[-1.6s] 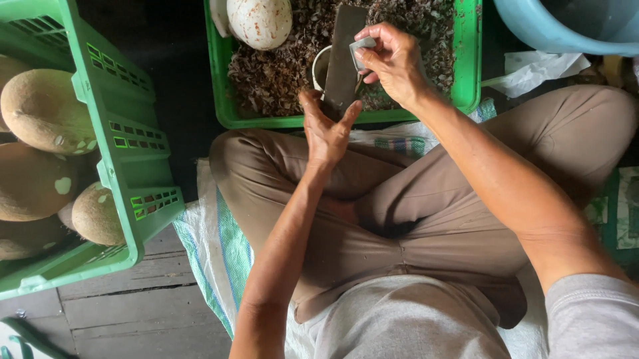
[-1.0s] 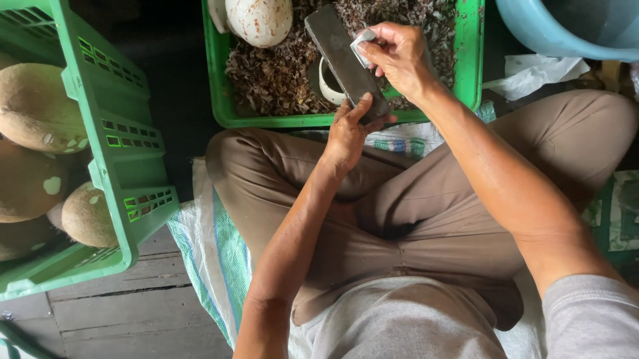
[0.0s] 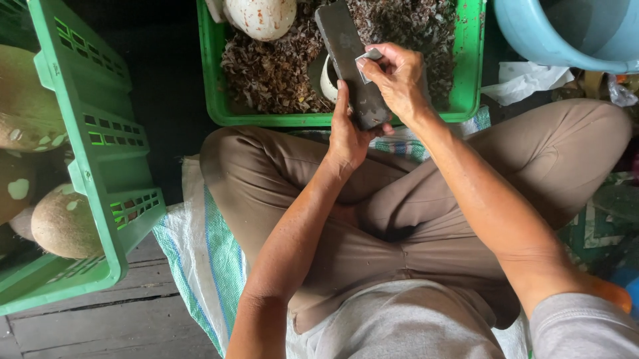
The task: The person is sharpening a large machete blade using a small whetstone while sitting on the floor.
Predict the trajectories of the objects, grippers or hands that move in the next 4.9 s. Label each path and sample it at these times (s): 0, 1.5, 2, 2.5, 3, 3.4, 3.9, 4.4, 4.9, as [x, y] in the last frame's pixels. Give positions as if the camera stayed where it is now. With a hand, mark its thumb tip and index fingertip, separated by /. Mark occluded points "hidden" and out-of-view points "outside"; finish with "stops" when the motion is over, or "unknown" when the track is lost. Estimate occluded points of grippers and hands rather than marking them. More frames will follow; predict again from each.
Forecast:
small gray metal blade: [367, 63] [363, 58] [360, 35] [350, 46] [350, 37] [351, 44] [342, 34] [351, 25] [353, 26]
left hand: [340, 83]/[375, 83] [335, 80]/[368, 102] [335, 83]/[367, 95] [330, 76]/[365, 100] [330, 79]/[367, 103] [334, 84]/[365, 98] [331, 83]/[362, 100] [329, 82]/[365, 97] [329, 81]/[366, 102]
right hand: [359, 67]/[362, 51] [354, 60]/[363, 40] [353, 39]/[357, 18] [344, 51]/[352, 29] [342, 40]/[354, 20] [346, 48]/[354, 28] [337, 38]/[346, 19] [344, 29]/[355, 8] [344, 30]/[356, 5]

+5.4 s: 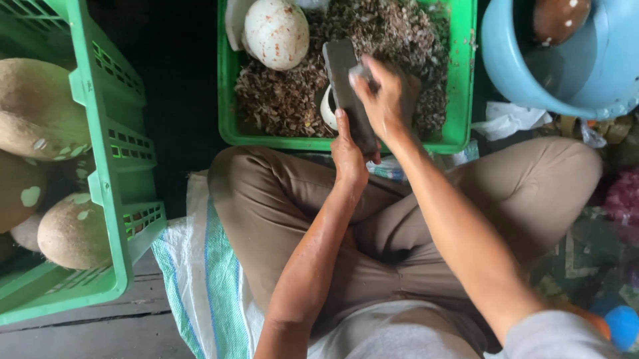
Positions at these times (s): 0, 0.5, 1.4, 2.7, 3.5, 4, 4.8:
small gray metal blade: [358, 74] [358, 73] hidden [370, 105] [369, 99] [366, 97] [368, 117]
right hand: [351, 79]/[360, 59] [353, 76]/[362, 56] [518, 34]/[515, 28] [374, 97]/[373, 90] [361, 101]/[364, 96] [359, 103]/[364, 83] [361, 126]/[369, 105]

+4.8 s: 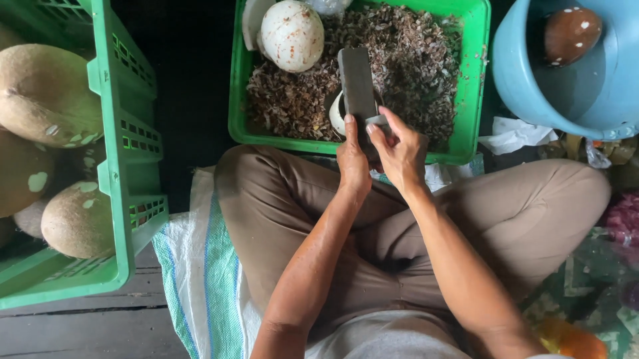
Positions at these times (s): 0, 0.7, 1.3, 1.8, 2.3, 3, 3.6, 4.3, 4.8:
small gray metal blade: [375, 122] [365, 76] [367, 111] [374, 127] [383, 119] [368, 76] [377, 44] [402, 61] [421, 73]
right hand: [368, 129]/[377, 109] [360, 82]/[372, 62] [362, 122]/[373, 100] [366, 136]/[379, 115] [380, 128]/[387, 110] [363, 81]/[371, 62] [375, 45]/[376, 52] [545, 77]/[543, 82] [428, 80]/[432, 55]

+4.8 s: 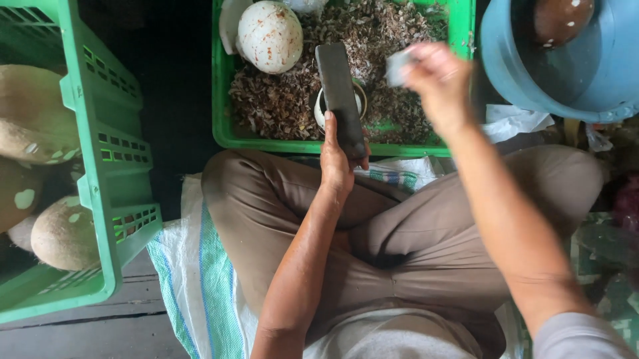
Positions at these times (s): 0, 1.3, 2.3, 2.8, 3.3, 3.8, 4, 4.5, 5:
long dark gray whetstone: [340, 101] [338, 92] [334, 90] [338, 90] [337, 88] stops
left hand: [324, 116]/[361, 130] [330, 145]/[307, 100] [320, 146]/[309, 98] [321, 144]/[311, 97] [321, 146]/[310, 96] [317, 145]/[308, 99] [319, 147]/[308, 98] [317, 146]/[305, 98] [314, 146]/[302, 99]
right hand: [406, 74]/[408, 48] [352, 114]/[346, 98] [362, 85]/[357, 70] [349, 107]/[341, 89] [358, 87]/[353, 76] [338, 130]/[324, 113] [358, 87]/[349, 76] [355, 91]/[346, 82] [329, 117]/[328, 102]

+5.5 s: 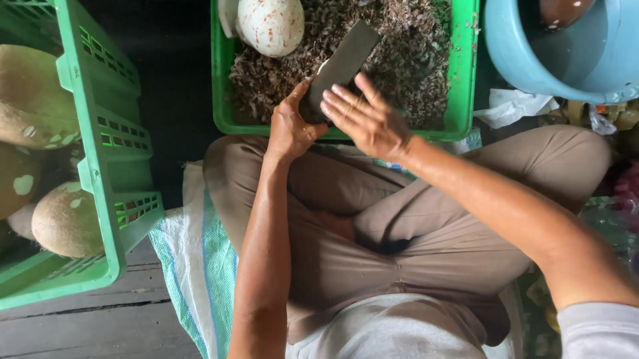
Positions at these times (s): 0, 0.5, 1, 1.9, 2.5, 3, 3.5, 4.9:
right hand: [338, 117]/[323, 104] [337, 116]/[324, 100] [347, 83]/[344, 74] [569, 37]/[565, 35] [357, 113]/[344, 99] [349, 86]/[352, 70] [368, 70]/[359, 62] [346, 115]/[336, 109]

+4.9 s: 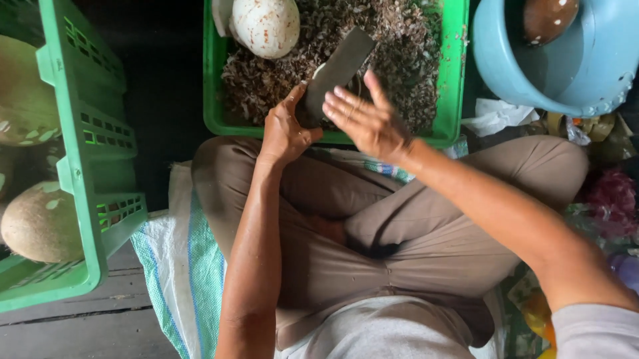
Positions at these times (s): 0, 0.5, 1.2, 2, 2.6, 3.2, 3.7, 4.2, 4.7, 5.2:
long dark gray whetstone: [334, 76] [336, 75] [338, 81] [323, 84] [325, 85] [327, 82] [332, 75] stops
small gray metal blade: hidden hidden [439, 46] [412, 80] [408, 81] [389, 82] hidden hidden hidden hidden
right hand: [335, 116]/[325, 110] [345, 115]/[332, 99] [461, 50]/[454, 27] [424, 82]/[414, 59] [417, 80]/[409, 59] [397, 81]/[391, 64] [362, 87]/[354, 69] [341, 110]/[328, 88] [345, 81]/[335, 71] [359, 63]/[351, 56]

